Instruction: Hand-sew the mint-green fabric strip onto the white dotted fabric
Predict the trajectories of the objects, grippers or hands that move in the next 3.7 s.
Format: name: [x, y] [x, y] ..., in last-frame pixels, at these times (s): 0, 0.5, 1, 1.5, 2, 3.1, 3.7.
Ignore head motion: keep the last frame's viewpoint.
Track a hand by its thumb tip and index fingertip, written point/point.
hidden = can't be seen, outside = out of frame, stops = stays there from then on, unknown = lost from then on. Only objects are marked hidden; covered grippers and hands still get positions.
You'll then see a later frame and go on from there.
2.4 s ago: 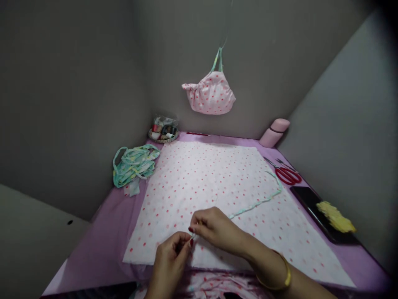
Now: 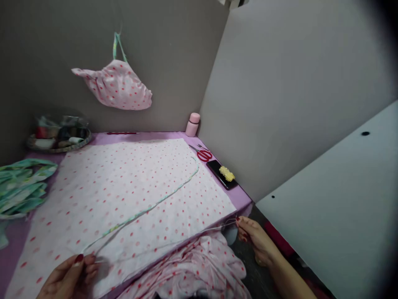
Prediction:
mint-green fabric strip: [155, 204] [155, 205] [154, 206] [161, 201] [164, 196] [161, 200] [166, 195]
needle with white thread: [180, 239] [167, 248] [163, 257] [137, 261] [101, 257] hidden hidden
right hand: [234, 216]/[238, 230] [223, 230]/[217, 229] [231, 243]/[237, 254] [167, 218]/[162, 220] [94, 245]/[104, 248] [185, 146]/[181, 150] [122, 233]/[124, 240]

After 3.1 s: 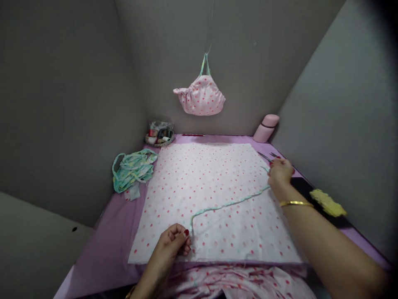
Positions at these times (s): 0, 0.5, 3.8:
mint-green fabric strip: [233, 203] [238, 201] [240, 197]
small thread snips: [275, 155] [275, 155] [256, 149]
left hand: [190, 229]/[186, 237] [192, 229]/[187, 236] [197, 217]/[191, 226]
right hand: [260, 152]/[255, 157] [198, 219]/[199, 225] [256, 154]/[252, 153]

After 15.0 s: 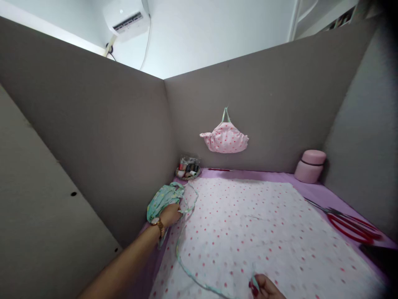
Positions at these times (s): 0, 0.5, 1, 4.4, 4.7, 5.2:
mint-green fabric strip: hidden hidden [213, 287] hidden [178, 287] [203, 290]
mint-green fabric strip: [188, 213] [191, 206] [188, 225] hidden hidden hidden
mint-green fabric strip: hidden hidden hidden hidden [164, 205] [189, 244]
left hand: [184, 214]/[183, 210] [191, 210]/[189, 205] [197, 212]/[199, 217] [166, 259]/[169, 248] [170, 202]/[170, 200] [186, 247]/[190, 255]

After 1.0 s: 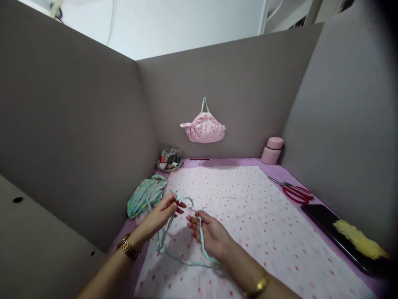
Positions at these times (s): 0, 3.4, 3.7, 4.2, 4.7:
mint-green fabric strip: [198, 264] hidden [165, 272] [189, 269] [197, 265]
mint-green fabric strip: hidden hidden [146, 199] [174, 232] [161, 232]
left hand: [180, 201]/[182, 205] [151, 250]/[154, 239] [153, 196]/[152, 193] [171, 235]/[176, 242] [185, 237]/[184, 246]

